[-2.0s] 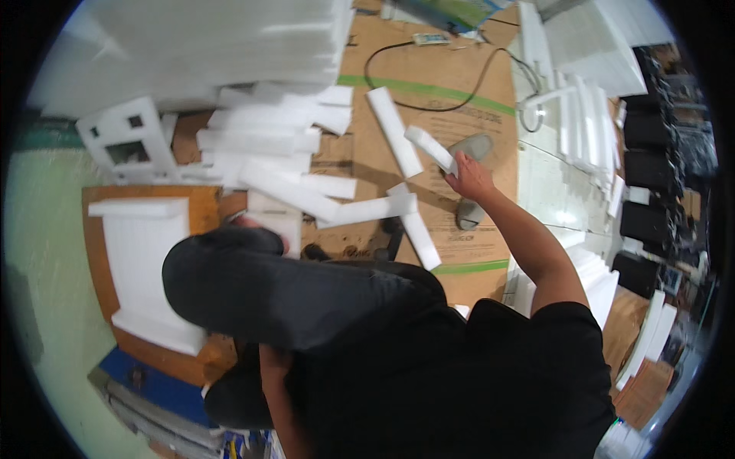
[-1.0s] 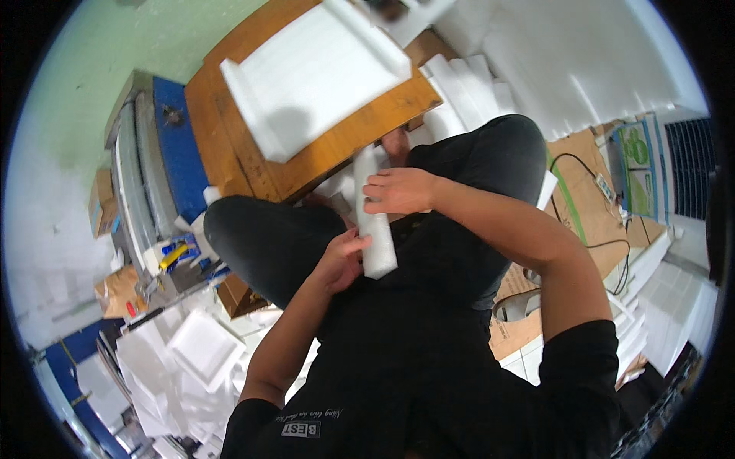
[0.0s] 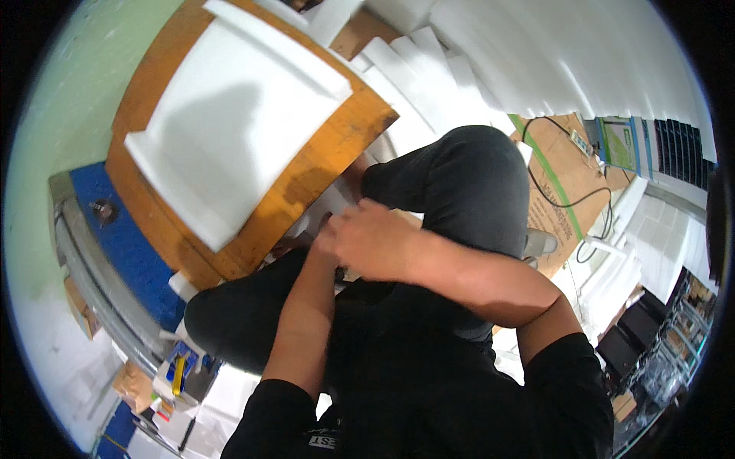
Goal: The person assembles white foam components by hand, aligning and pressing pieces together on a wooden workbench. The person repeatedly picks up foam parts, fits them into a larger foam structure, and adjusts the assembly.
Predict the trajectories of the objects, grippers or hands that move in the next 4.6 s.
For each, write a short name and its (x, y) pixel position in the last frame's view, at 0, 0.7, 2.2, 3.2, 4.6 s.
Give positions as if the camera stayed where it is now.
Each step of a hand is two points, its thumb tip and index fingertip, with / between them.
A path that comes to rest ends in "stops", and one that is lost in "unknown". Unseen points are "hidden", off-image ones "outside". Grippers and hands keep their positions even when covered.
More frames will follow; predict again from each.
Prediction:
white foam wall strip: (411, 156) (411, 156) hidden (383, 115) (188, 147)
white foam wall strip: (406, 87) (406, 87) (399, 100) (378, 106) (199, 93)
left hand: (352, 215)/(351, 215) (342, 216)/(340, 201) (314, 254)/(309, 228) (312, 250)/(309, 225) (244, 213)/(210, 203)
right hand: (346, 256)/(335, 244) (423, 131)/(437, 128) (420, 159)/(430, 148) (387, 162)/(398, 158) (283, 78)/(262, 56)

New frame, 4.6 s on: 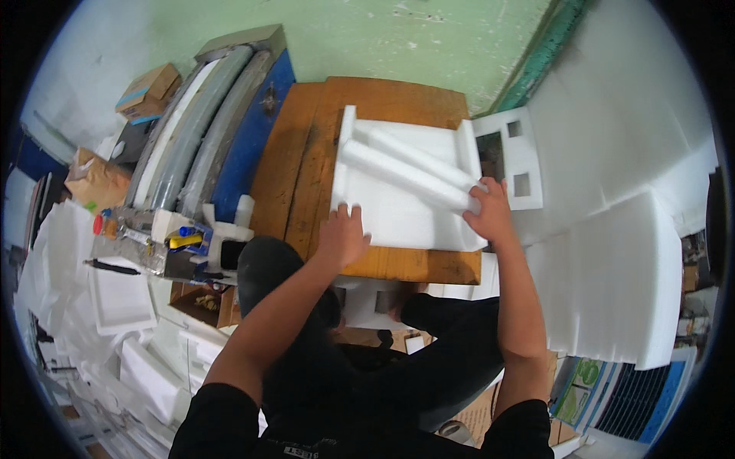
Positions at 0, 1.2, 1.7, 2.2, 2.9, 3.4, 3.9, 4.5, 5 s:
white foam tray assembly: (408, 195) (334, 205) stops
white foam wall strip: (404, 177) (254, 142) (203, 129) (166, 124) (221, 124) (196, 88) (197, 62) (171, 95) (246, 64)
white foam wall strip: (419, 158) (353, 142) stops
left hand: (365, 238)/(355, 207) (407, 293)/(415, 284) (430, 299)/(444, 280) (430, 298)/(451, 280) (429, 298)/(440, 274) (429, 289)/(445, 269) (430, 288)/(450, 272) (432, 268)/(438, 250) (287, 110)/(305, 102)
right hand: (468, 211)/(472, 190) (318, 170)/(297, 140) (246, 137)/(221, 117) (176, 125)/(161, 110) (280, 125)/(256, 107) (212, 94)/(220, 82) (190, 106)/(204, 94) (172, 116)/(182, 102) (263, 73)/(251, 77)

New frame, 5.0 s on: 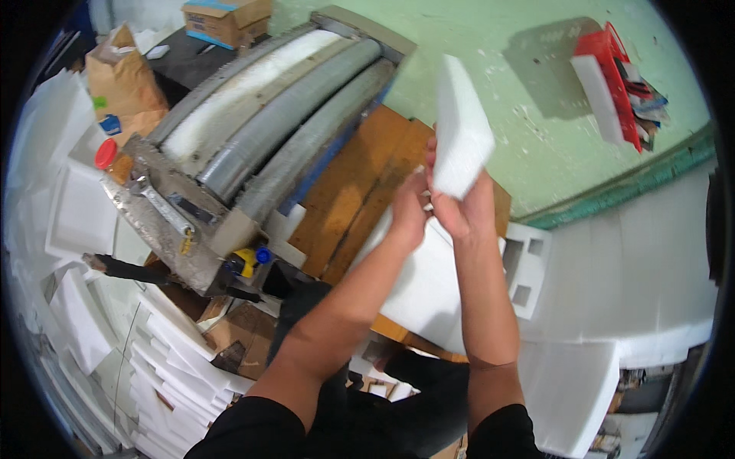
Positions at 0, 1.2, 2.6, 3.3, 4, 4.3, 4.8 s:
white foam tray assembly: (434, 281) (434, 281) (430, 270) (445, 280) (449, 286) (446, 291) (447, 294)
white foam wall strip: (459, 126) (297, 44) (478, 110) (450, 291) (422, 301) stops
left hand: (421, 170)/(433, 169) (319, 155)/(345, 145) (416, 221)/(400, 204) (400, 247)/(392, 238) (393, 245)/(382, 245) stops
right hand: (463, 148)/(438, 131) (284, 76)/(305, 63) (496, 126)/(471, 119) (467, 332)/(477, 314) (452, 341)/(452, 322) stops

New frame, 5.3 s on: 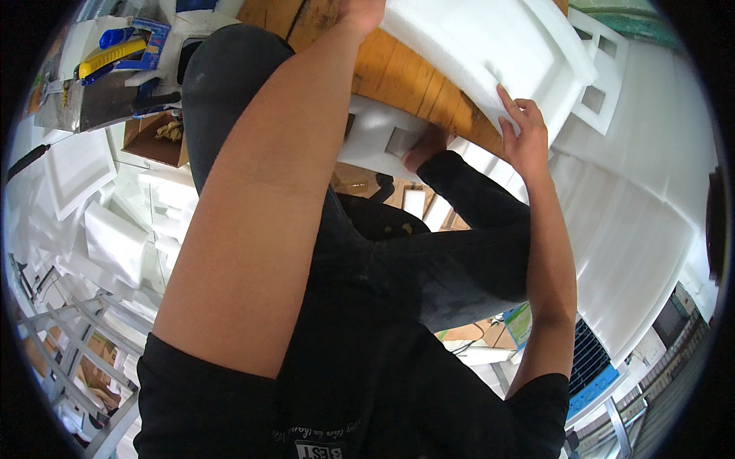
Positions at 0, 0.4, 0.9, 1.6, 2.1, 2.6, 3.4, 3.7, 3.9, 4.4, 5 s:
white foam tray assembly: (494, 40) (497, 50) (497, 50) (497, 50) (497, 50) (497, 50) (497, 50) (497, 50) (502, 51) (514, 54) (529, 58)
white foam wall strip: (448, 60) (454, 56) (460, 59) (463, 56) (463, 62) (441, 39) (432, 29) (407, 10) (416, 15) (436, 28) (456, 43)
left hand: outside (426, 0)/outside (425, 3)/outside (479, 100)/(511, 106) (484, 87)/(518, 105) (483, 85)/(513, 98) (497, 100)/(518, 93) (496, 101)/(523, 92) (468, 63)/(501, 52) (467, 57)/(484, 48) outside
right hand: (506, 121)/(498, 88) (503, 111)/(497, 80) (502, 105)/(495, 76) (543, 121)/(545, 109) (540, 123)/(537, 111) (541, 122)/(538, 110) (533, 118)/(537, 107) (536, 120)/(541, 110) (526, 114)/(536, 100) (512, 113)/(524, 105) (477, 74)/(496, 72)

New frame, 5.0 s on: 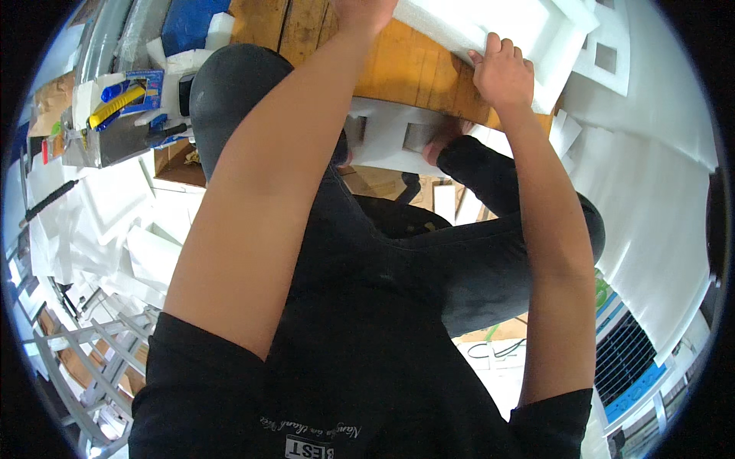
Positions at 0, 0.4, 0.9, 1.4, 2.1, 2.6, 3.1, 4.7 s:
white foam tray assembly: (505, 17) outside (469, 0) outside outside outside outside (507, 24)
left hand: outside outside outside outside outside outside outside (511, 68)/(521, 50)
right hand: (474, 53)/(494, 47) (477, 40)/(497, 36) (449, 12)/outside (444, 27)/(468, 17) (418, 13)/outside (417, 16)/(437, 5) (417, 14)/(435, 2) (514, 90)/(535, 93)

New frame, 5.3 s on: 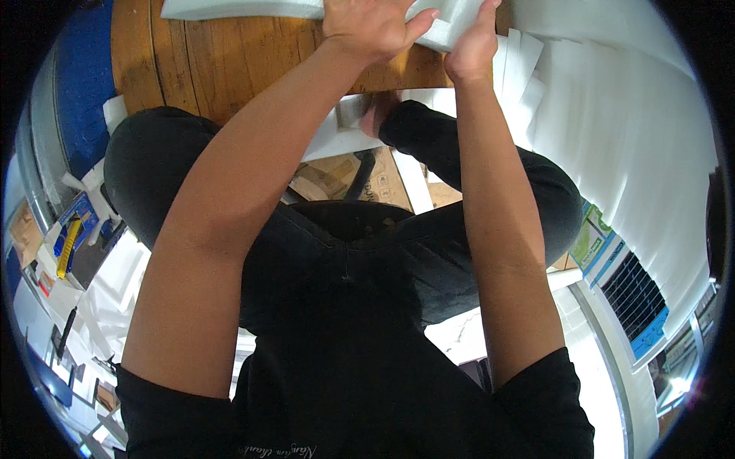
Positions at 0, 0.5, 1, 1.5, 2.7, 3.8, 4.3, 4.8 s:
white foam tray assembly: (316, 6) (313, 5) outside outside outside outside outside outside
white foam wall strip: (304, 8) (303, 6) outside (307, 1) outside (315, 49) (203, 59) (187, 34)
left hand: (428, 12)/outside (422, 0)/outside outside outside outside (358, 56)/(363, 15) (180, 56)/(207, 34) (195, 23)/(151, 11)
right hand: outside (427, 17)/(461, 8) outside outside outside outside (605, 10)/outside outside

